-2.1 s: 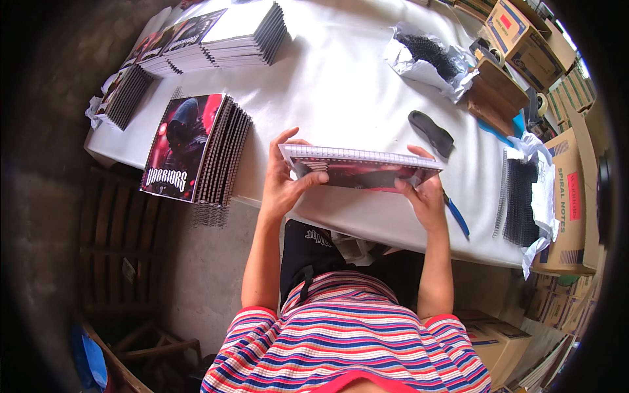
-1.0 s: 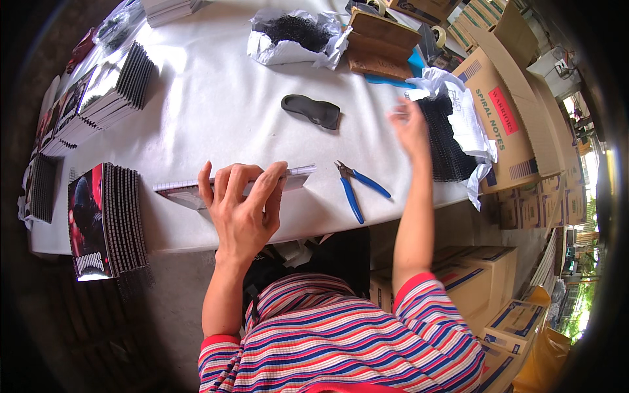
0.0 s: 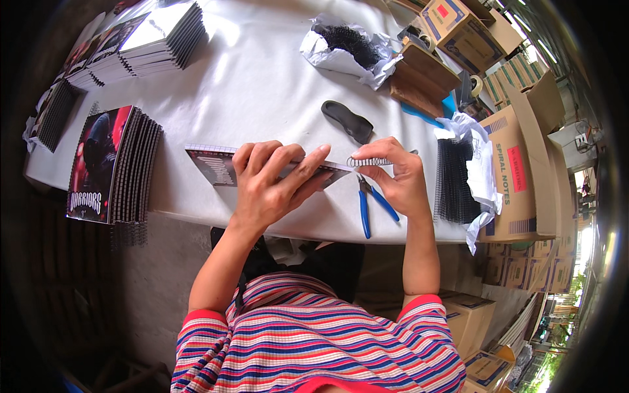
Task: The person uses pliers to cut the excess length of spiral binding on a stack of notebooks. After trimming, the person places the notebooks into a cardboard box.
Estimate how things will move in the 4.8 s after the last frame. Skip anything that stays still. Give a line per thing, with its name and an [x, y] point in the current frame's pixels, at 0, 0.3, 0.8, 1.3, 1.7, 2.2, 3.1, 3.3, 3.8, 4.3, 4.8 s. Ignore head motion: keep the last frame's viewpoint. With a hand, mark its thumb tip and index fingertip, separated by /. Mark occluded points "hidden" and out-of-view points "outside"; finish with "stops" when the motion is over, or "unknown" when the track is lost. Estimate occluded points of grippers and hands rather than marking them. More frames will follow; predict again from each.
Warriors notebook: [265, 167] [264, 164] [272, 166] [269, 181] [270, 175] [270, 170] [302, 180] [304, 175] [310, 185] [285, 168] [240, 237]
black spiral coil: [378, 161] [380, 171] [377, 180] [376, 213] [379, 207] [368, 196] [339, 174] [329, 160] [334, 179] [294, 141] [253, 255]
black rubber sole-shaped tool: [348, 121] [348, 121] [348, 121] [377, 140] [350, 160] [374, 167] [353, 143] [327, 127] [281, 166] [378, 130] [378, 130]
left hand: [319, 174]/[326, 148] [322, 173]/[324, 148] [317, 173]/[303, 147] [328, 199]/[290, 188] [326, 199]/[286, 187] [325, 198]/[293, 147] [296, 180]/[247, 141] [292, 174]/[233, 133] [287, 178]/[228, 136] [234, 144]/[227, 149] [136, 187]/[158, 183]
right hand: [360, 169]/[357, 156] [360, 174]/[355, 165] [360, 171]/[349, 172] [375, 145]/[371, 126] [352, 146]/[341, 148] [341, 172]/[340, 162] [315, 147]/[308, 137] [312, 139]/[303, 125] [269, 152]/[248, 142] [388, 164]/[409, 140] [292, 161]/[258, 172]

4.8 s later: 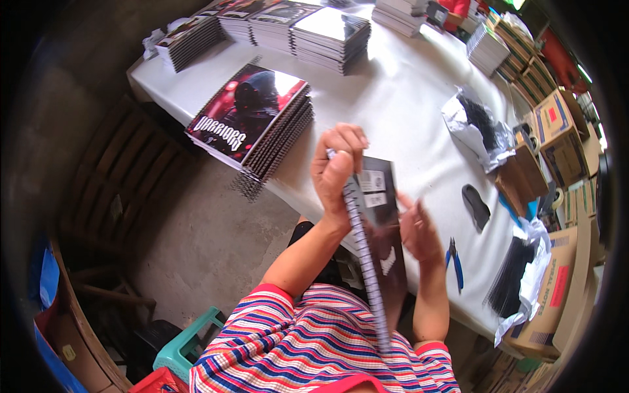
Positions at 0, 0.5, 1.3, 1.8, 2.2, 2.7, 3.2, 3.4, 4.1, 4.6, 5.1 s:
Warriors notebook: [378, 241] [406, 205] [412, 213] [437, 226] [319, 139] [248, 112] [247, 116] [248, 116] [244, 131] [246, 124] [229, 137]
black spiral coil: [366, 260] [357, 203] [371, 211] [418, 234] [367, 210] [284, 126] [282, 132] [280, 135] [269, 154] [267, 143] [252, 145]
stack of spiral-bound Warriors notebooks: [254, 121] [254, 121] [254, 121] [254, 121] [254, 121] [254, 121] [250, 122] [255, 122] [253, 144] [255, 138] [246, 152]
left hand: [344, 158]/[347, 165] [372, 153]/[368, 143] [367, 159]/[370, 154] [312, 199]/[346, 132] [208, 149]/[213, 125] [193, 110]/[186, 105] [187, 124]/[199, 119] [159, 147]/[171, 128] [182, 147]/[214, 120] [182, 137]/[211, 108] [258, 239]/[232, 220]
right hand: [421, 203]/[386, 198] [424, 211]/[428, 198] [450, 225]/[450, 206] [456, 220]/[455, 199] [471, 82]/[385, 23] [292, 76]/[295, 73] [309, 73]/[300, 79] [325, 76]/[308, 83] [330, 141]/[332, 123] [272, 150]/[298, 125] [429, 255]/[456, 240]

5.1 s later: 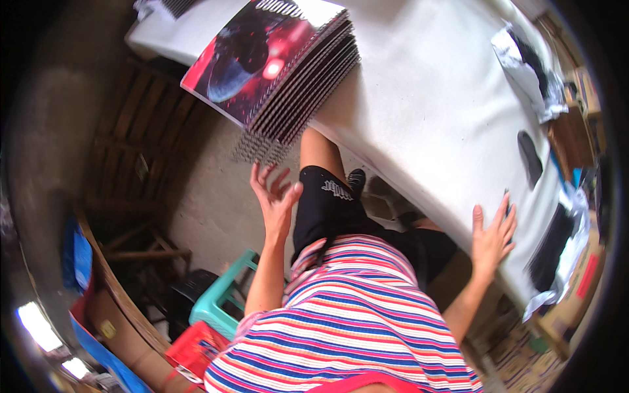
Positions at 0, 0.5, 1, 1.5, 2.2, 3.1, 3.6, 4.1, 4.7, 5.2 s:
blue-handled cutting pliers: [507, 204] [503, 207] [314, 149] [314, 146] [307, 145] [300, 145] [298, 147] [296, 143] stops
bunch of black spiral offcuts: hidden hidden hidden [279, 149] [275, 158] [262, 153] [256, 158] [252, 158] [255, 155] [257, 182]
left hand: [293, 182]/[261, 162] [281, 131]/[261, 124] [266, 148]/[268, 142] [266, 151]/[266, 143] [264, 158]/[267, 151] [257, 148]/[261, 140] [260, 150]/[258, 141] [253, 152]/[252, 141] [246, 154]/[251, 146] [233, 151]/[245, 137]
right hand: [480, 208]/[509, 196] [499, 207]/[512, 195] [329, 157]/[325, 128] [330, 154]/[332, 141] [321, 155]/[318, 138] [314, 152]/[308, 125] [310, 153]/[311, 136] [309, 150]/[305, 125] [308, 154]/[305, 133] [306, 145]/[302, 119]

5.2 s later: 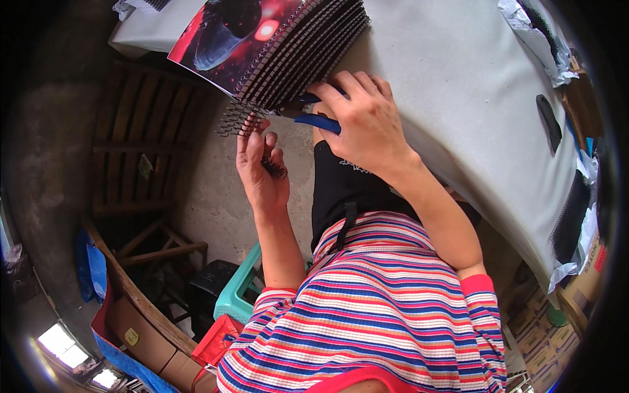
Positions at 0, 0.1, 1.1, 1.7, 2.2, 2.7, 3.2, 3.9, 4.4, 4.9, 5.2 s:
blue-handled cutting pliers: [311, 113] [310, 114] [306, 115] [303, 110] [307, 104] [300, 109] [294, 111] [293, 99] [291, 104] [525, 178] [520, 183]
bunch of black spiral offcuts: [272, 165] [278, 168] [263, 145] [256, 154] [242, 140] [250, 142] [242, 138] [242, 149] [230, 151] [522, 49] hidden
left hand: [242, 133]/[254, 117] [248, 128]/[257, 118] [249, 130]/[254, 120] [231, 129]/[243, 113] [241, 125]/[242, 119] [239, 129]/[242, 118] [239, 126]/[232, 115] [204, 139]/[224, 110] [204, 150]/[204, 134] [529, 29]/[523, 31] unknown
right hand: [323, 119]/[317, 90] [322, 124]/[316, 96] [313, 128]/[311, 101] [313, 121]/[308, 91] [316, 114]/[312, 82] [312, 123]/[305, 94] [306, 120]/[296, 93] [308, 117]/[296, 77] [305, 116]/[293, 89] [516, 178]/[533, 168] [510, 189]/[532, 177]

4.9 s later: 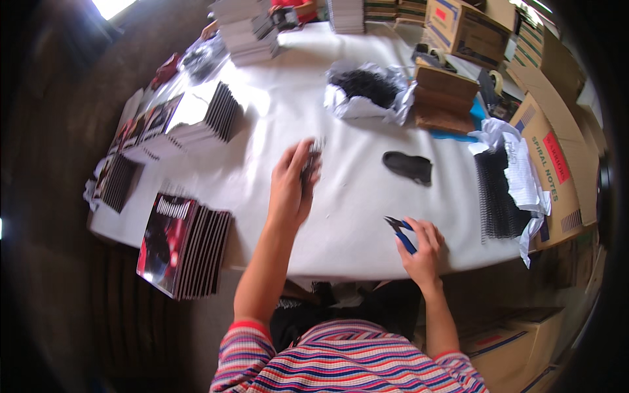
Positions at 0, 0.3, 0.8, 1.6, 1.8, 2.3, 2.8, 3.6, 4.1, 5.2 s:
blue-handled cutting pliers: [403, 233] [399, 242] [408, 241] [245, 290] [240, 293] [242, 297] [236, 297] [233, 296] [233, 299] [225, 297]
bunch of black spiral offcuts: [311, 162] [341, 61] hidden hidden hidden hidden hidden hidden hidden hidden
left hand: [300, 144]/[308, 142] [349, 57]/[346, 57] [374, 82]/[366, 66] [193, 303]/[214, 293] [193, 303]/[213, 295] [194, 305]/[204, 295] stops
right hand: [396, 240]/[404, 220] [396, 252]/[406, 228] [403, 248]/[411, 224] [254, 298]/[234, 287] [250, 299]/[233, 287] [250, 306]/[231, 290] [241, 304]/[224, 291] [238, 302]/[224, 288] [234, 309]/[223, 291] [227, 304]/[215, 286]

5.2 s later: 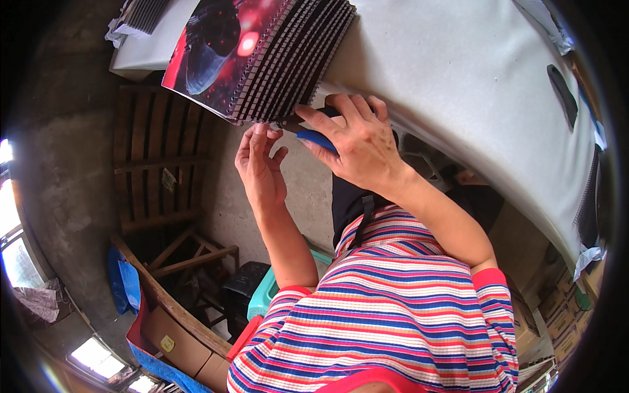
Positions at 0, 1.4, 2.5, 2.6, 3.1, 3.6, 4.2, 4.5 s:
blue-handled cutting pliers: [313, 129] [311, 133] [299, 128] [298, 130] [300, 133] [292, 153] [302, 135] [367, 100]
left hand: [257, 128]/[263, 127] [245, 130]/[263, 129] [244, 126]/[262, 127] [246, 125]/[263, 126] [227, 129]/[249, 127] [231, 123]/[249, 128] [235, 122]/[248, 122] [166, 134]/[181, 114]
right hand: [311, 141]/[301, 109] [304, 149]/[304, 115] [297, 140]/[291, 102] [290, 145]/[287, 114] [298, 148]/[293, 108] [288, 156]/[286, 131] [293, 154]/[296, 114] [370, 116]/[379, 77]

